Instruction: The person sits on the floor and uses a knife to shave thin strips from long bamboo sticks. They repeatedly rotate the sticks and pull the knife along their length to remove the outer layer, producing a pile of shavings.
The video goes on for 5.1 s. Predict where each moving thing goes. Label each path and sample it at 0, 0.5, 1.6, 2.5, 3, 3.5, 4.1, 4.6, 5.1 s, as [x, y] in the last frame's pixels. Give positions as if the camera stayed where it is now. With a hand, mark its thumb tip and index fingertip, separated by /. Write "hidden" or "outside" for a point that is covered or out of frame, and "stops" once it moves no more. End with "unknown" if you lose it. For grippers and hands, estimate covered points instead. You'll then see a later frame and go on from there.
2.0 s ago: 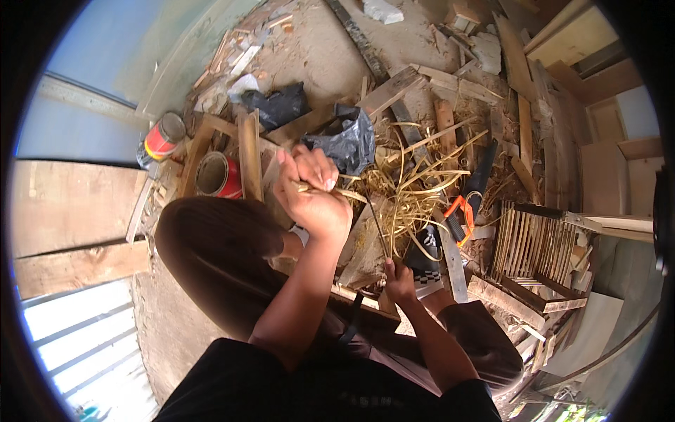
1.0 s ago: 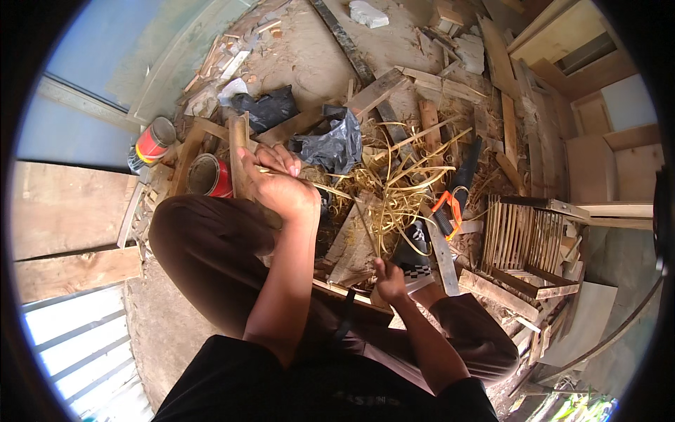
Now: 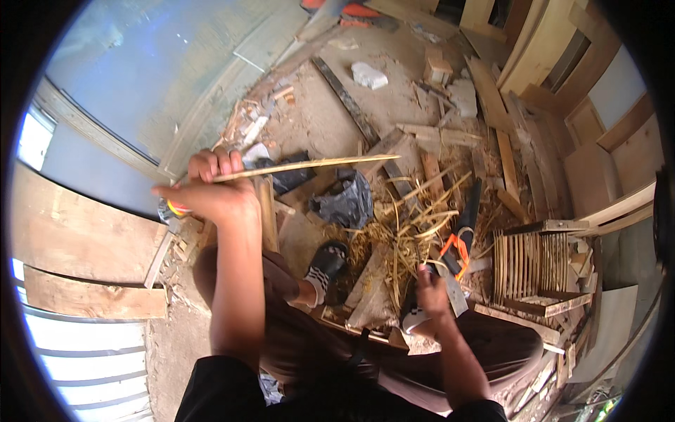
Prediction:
thin bamboo strip: [304, 165] [343, 127] [362, 122] [333, 149] [350, 247] [365, 256] [372, 253] [375, 247] [376, 245]
long knife with wooden handle: [419, 264] [514, 156] [502, 162] [488, 175] [457, 167] [417, 238] [372, 260] [375, 266] [381, 269]
left hand: [154, 191]/[204, 183] [195, 122]/[228, 115] [228, 112]/[243, 96] [225, 104]/[265, 124] [284, 224]/[306, 257] [322, 252]/[331, 276] [337, 256]/[341, 281] [333, 245]/[341, 270] [335, 240]/[344, 266]
right hand: [421, 267]/[419, 285] [500, 168]/[496, 185] [477, 145]/[475, 144] [469, 163]/[468, 162] [468, 174]/[438, 190] [426, 258]/[408, 274] [377, 290]/[379, 297] [379, 287]/[382, 295] [380, 281]/[383, 286]

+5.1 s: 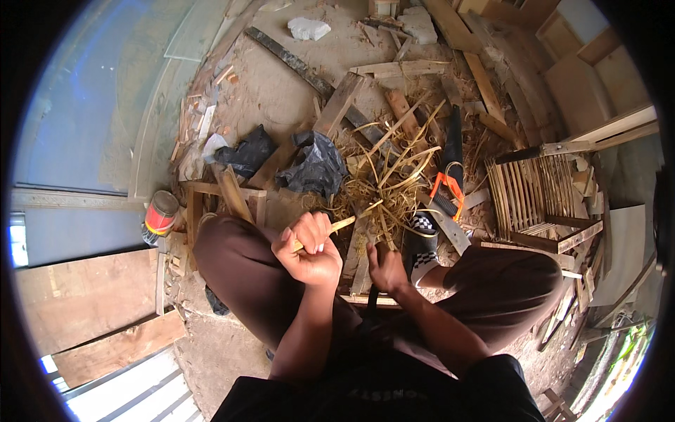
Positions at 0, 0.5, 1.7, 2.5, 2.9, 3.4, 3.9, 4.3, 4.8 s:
long knife with wooden handle: [366, 232] [365, 235] [360, 221] [364, 225] [363, 221] [344, 213] [341, 203] [346, 202] [376, 228]
left hand: [289, 234]/[310, 257] [283, 233]/[307, 254] [277, 234]/[304, 256] [258, 231]/[290, 249] [259, 221]/[295, 251] [264, 203]/[293, 245] [283, 208]/[312, 250] [279, 210]/[308, 252] [275, 198]/[301, 242]
right hand: [368, 246]/[374, 250] [367, 250]/[374, 256] [366, 235]/[367, 241] [369, 234]/[368, 251] [366, 235]/[362, 246] [356, 239]/[356, 247] [357, 236]/[354, 244] [357, 237]/[356, 245] [375, 234]/[372, 250]

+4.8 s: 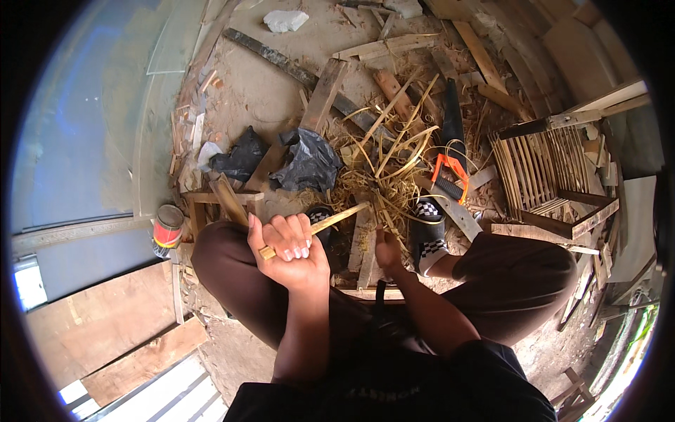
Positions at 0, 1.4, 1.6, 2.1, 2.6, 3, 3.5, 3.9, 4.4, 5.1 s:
thin bamboo strip: [322, 225] [309, 219] [310, 219] [308, 218] [315, 219] [318, 219] [315, 223] [317, 228] [323, 241] [311, 238]
long knife with wooden handle: [378, 219] [355, 207] [338, 199] [363, 213] [336, 214] [372, 223] [361, 213] [378, 224] [366, 221] [371, 221]
left hand: [248, 219]/[280, 260] [226, 225]/[255, 262] [227, 222]/[256, 260] [227, 226]/[250, 262] [231, 229]/[258, 267] [234, 228]/[264, 266] [234, 233]/[265, 267] [215, 259]/[264, 269] [246, 269]/[275, 284] [226, 273]/[270, 275]
right hand: [377, 227]/[376, 242] [362, 222]/[361, 234] [359, 221]/[357, 234] [366, 227]/[366, 237] [355, 236]/[357, 238] [371, 234]/[373, 243] [376, 233]/[374, 242] [380, 233]/[381, 245] [365, 236]/[364, 241] [374, 231]/[373, 240]

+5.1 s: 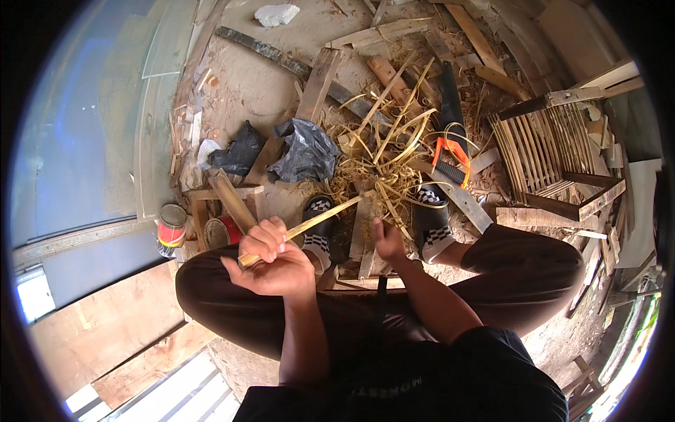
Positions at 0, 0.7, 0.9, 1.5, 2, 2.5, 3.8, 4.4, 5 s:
thin bamboo strip: [306, 226] [313, 224] [309, 227] [284, 217] [200, 101] [203, 90] [191, 94] [187, 79] [182, 91]
long knife with wooden handle: [373, 209] [379, 208] [373, 208] [389, 199] [537, 9] outside [386, 8] [410, 15] [386, 13]
left hand: [220, 264]/[265, 265] [228, 267]/[275, 263] [225, 267]/[273, 264] [167, 267]/[200, 261] [101, 184]/[106, 172] [115, 175]/[115, 163] [136, 128]/[146, 111] [125, 118]/[149, 92] [124, 128]/[142, 106]
right hand: [377, 219]/[376, 229] [381, 215]/[381, 227] [374, 216]/[375, 229] [390, 204]/[388, 223] [486, 19]/[481, 34] outside/[385, 15] [345, 28]/[350, 34] [367, 16]/[371, 20] [343, 29]/[349, 30]

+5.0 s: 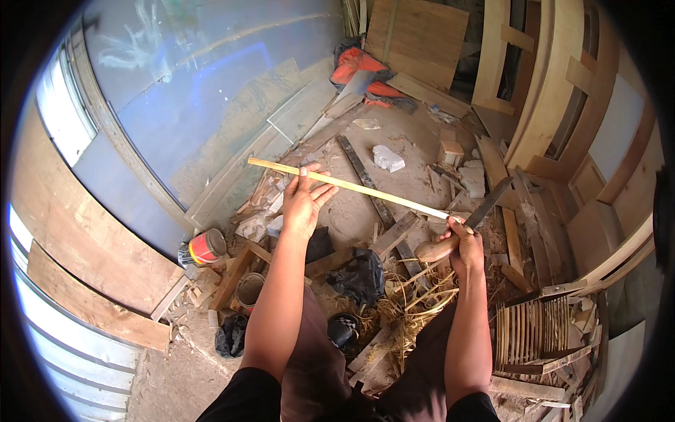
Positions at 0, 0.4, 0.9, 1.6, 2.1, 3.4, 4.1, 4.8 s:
thin bamboo strip: [354, 188] [338, 196] [321, 205] [326, 206] [316, 194] [352, 233] [396, 280] [426, 251]
long knife with wooden handle: [475, 219] [457, 213] [453, 211] [438, 210] [469, 217] [474, 222] [458, 219] [514, 235]
left hand: [302, 168]/[319, 167] [277, 175]/[293, 171] [253, 188]/[265, 181] [260, 179]/[274, 177] [252, 185]/[265, 181] [354, 187]/[355, 189] [423, 244]/[417, 246] [366, 275]/[384, 264]
right hand: [451, 219]/[452, 219] [437, 228]/[436, 224] [436, 232]/[436, 227] [419, 237]/[419, 239] [444, 224]/[443, 227] [452, 217]/[446, 220] [436, 223]/[434, 224] [503, 219]/[498, 220]

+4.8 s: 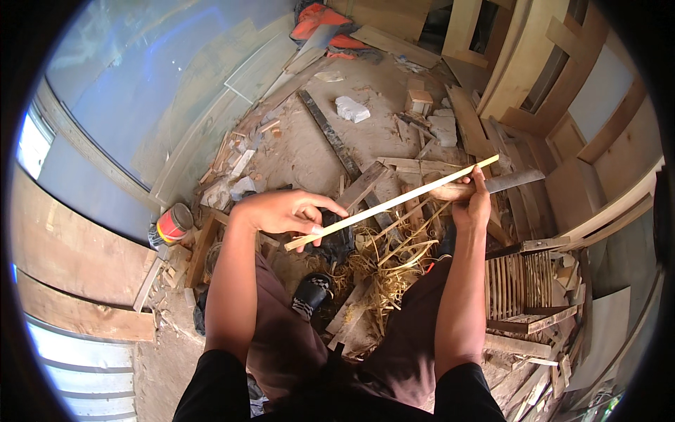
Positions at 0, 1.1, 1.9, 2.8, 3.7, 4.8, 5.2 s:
thin bamboo strip: [392, 203] [316, 280] [342, 290] [340, 291] [329, 282] [328, 275] [333, 275]
long knife with wooden handle: [491, 185] [479, 210] [328, 292] [339, 295] [331, 285] [359, 309] [371, 306]
left hand: [324, 233]/[345, 219] [292, 288]/[288, 285] [323, 299]/[318, 295] [331, 306]/[320, 298] [312, 285]/[304, 281] [301, 269]/[296, 270] [303, 268]/[296, 272]
right hand: [478, 167]/[473, 168] [468, 200]/[462, 199] [356, 326]/[348, 305] [355, 326]/[351, 308] [348, 315]/[347, 297] [365, 318]/[365, 309] [370, 320]/[370, 313]

